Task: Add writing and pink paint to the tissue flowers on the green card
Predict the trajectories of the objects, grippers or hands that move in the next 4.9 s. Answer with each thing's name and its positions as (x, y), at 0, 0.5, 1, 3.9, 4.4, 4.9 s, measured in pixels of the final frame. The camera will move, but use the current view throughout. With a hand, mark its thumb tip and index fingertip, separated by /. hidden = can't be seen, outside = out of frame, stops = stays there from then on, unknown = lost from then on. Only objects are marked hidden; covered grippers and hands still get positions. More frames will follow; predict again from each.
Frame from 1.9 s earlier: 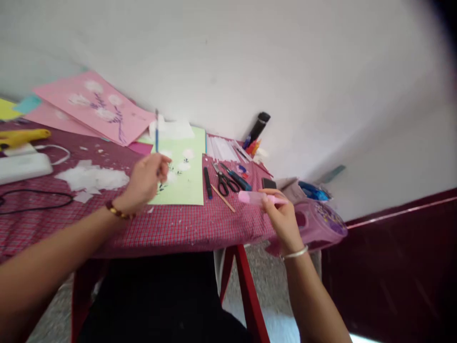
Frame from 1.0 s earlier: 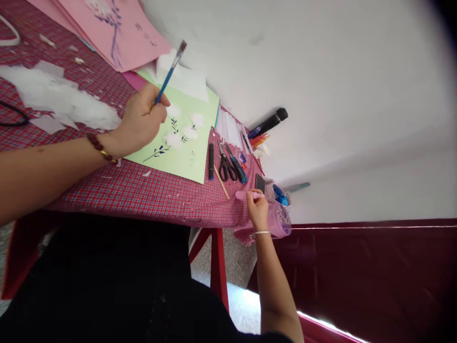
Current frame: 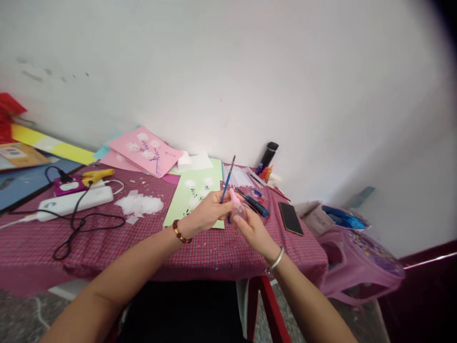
blue paintbrush: (227, 182) (227, 182) (226, 184) hidden (210, 156) (247, 167)
pink paint bottle: (239, 210) (235, 207) (234, 212) (266, 194) (276, 182) (261, 195)
pink nozzle cap: (234, 198) (231, 198) (228, 200) hidden (213, 167) (253, 182)
left hand: (240, 203)/(240, 205) (230, 201)/(237, 200) (233, 208)/(233, 201) unknown
right hand: (233, 215)/(231, 217) (228, 212)/(228, 212) (228, 218)/(231, 225) (268, 190)/(270, 195) (278, 178)/(273, 182) (265, 191)/(260, 196)

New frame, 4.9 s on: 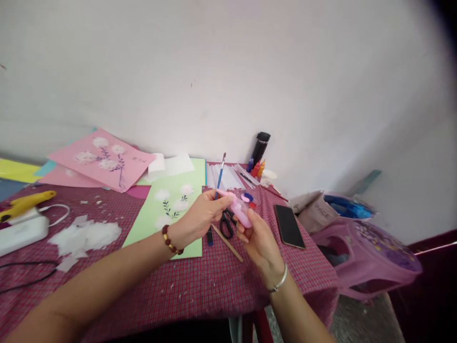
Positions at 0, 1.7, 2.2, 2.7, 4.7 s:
blue paintbrush: (220, 177) (216, 194) (165, 200) (131, 204) (266, 195)
pink paint bottle: (242, 214) (213, 230) (247, 155) (230, 159) (230, 159)
pink nozzle cap: (229, 198) (219, 214) (227, 167) (230, 152) (231, 153)
left hand: (236, 196)/(231, 202) (223, 217)/(217, 214) unknown
right hand: (248, 208)/(243, 213) (208, 234)/(212, 234) (242, 156)/(243, 155) (229, 156)/(232, 156) (268, 192)/(266, 195)

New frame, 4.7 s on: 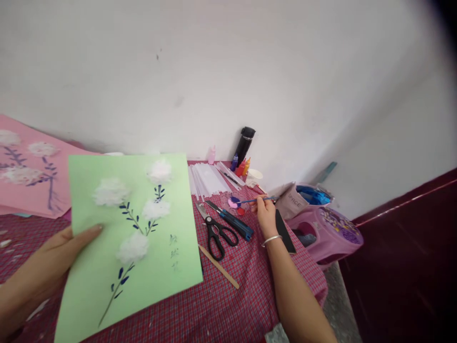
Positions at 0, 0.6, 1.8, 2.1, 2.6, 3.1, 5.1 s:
blue paintbrush: (254, 200) (256, 201) (173, 211) (175, 210) (181, 208) (186, 209) (252, 200)
green card with tissue flowers: hidden (159, 259) (156, 260) (157, 260) (156, 260) (156, 259) (150, 249)
right hand: (257, 197)/(254, 200) (258, 199)/(259, 202) (180, 211)/(178, 211) (179, 211)/(178, 212) (184, 207)/(183, 208) (191, 205)/(191, 206) (256, 196)/(255, 199)

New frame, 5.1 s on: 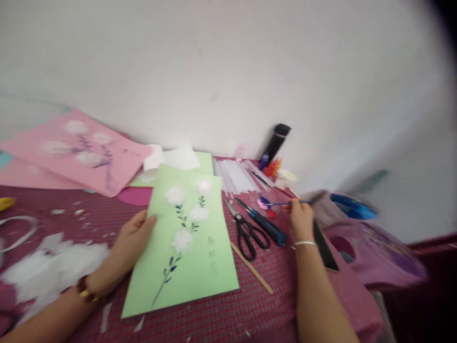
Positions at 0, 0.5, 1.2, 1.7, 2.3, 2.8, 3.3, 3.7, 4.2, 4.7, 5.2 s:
blue paintbrush: (286, 203) (238, 204) (230, 205) (219, 207) (230, 205) (225, 206) (286, 202) (284, 204) (229, 207) (225, 207) (220, 209)
green card with tissue flowers: (184, 236) (192, 241) (192, 244) (192, 245) (190, 243) (191, 244) (182, 237) (186, 238) (191, 242) (190, 245) (190, 246)
left hand: (162, 220)/(161, 217) (165, 221)/(169, 221) (165, 222)/(169, 226) (166, 223)/(169, 227) (165, 221)/(168, 224) (166, 222)/(170, 223) (161, 221)/(162, 215) (163, 222)/(165, 216) (166, 220)/(169, 222) stops
right hand: (291, 198)/(289, 202) (245, 203)/(240, 204) (237, 203)/(232, 207) (228, 206)/(226, 208) (238, 204)/(234, 206) (233, 204)/(229, 205) (294, 195)/(289, 201) (292, 200)/(289, 203) (236, 204)/(231, 205) (230, 204)/(226, 206) (229, 207)/(223, 209)

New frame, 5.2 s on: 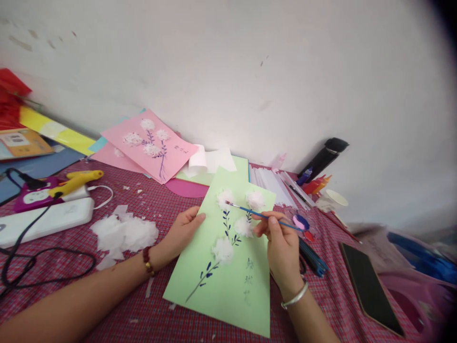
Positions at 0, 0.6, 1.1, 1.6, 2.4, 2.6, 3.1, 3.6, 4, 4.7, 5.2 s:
blue paintbrush: (261, 216) (260, 215) (253, 221) (251, 223) (324, 226) (335, 225) (263, 222) (255, 221) (253, 222) (252, 225) (263, 222)
green card with tissue flowers: (226, 245) (225, 248) (224, 249) (222, 251) (221, 251) (225, 251) (214, 266) (213, 267) (213, 267) (219, 274) (219, 273)
left hand: (210, 216)/(210, 218) (210, 217)/(209, 221) (209, 218)/(210, 219) (210, 219)/(211, 220) (211, 222)/(211, 216) (208, 216)/(211, 213) (209, 224)/(215, 219) (208, 226)/(216, 217) (208, 225)/(215, 219) (209, 233)/(220, 226) (209, 234)/(219, 229)
right hand: (272, 216)/(264, 217) (268, 215)/(262, 216) (260, 224)/(253, 223) (256, 226)/(250, 223) (336, 223)/(333, 227) (347, 225)/(342, 227) (274, 221)/(267, 222) (266, 218)/(261, 221) (262, 219)/(258, 222) (259, 224)/(253, 225) (268, 220)/(260, 222)

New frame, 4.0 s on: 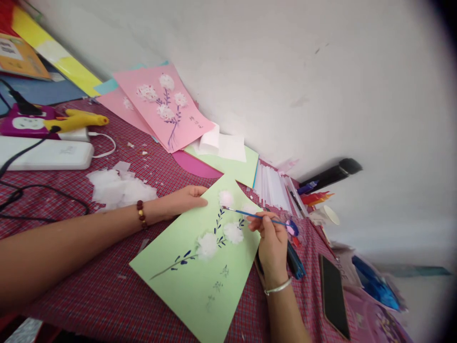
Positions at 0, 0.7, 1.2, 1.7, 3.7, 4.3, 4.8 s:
blue paintbrush: (256, 216) (256, 219) (267, 219) (263, 218) (329, 243) (269, 222) (273, 220)
green card with tissue flowers: (206, 247) (211, 254) (210, 254) (211, 254) (218, 247) (214, 249) (213, 250)
left hand: (210, 207)/(218, 203) (209, 214)/(220, 210) (209, 215)/(220, 213) (210, 214)/(219, 211) (214, 198)/(215, 197) (216, 200)/(214, 203) (217, 201)/(214, 204)
right hand: (267, 216)/(260, 217) (264, 219)/(256, 219) (274, 219)/(264, 218) (274, 217)/(264, 218) (340, 247)/(339, 246) (276, 223)/(267, 222) (281, 222)/(271, 220)

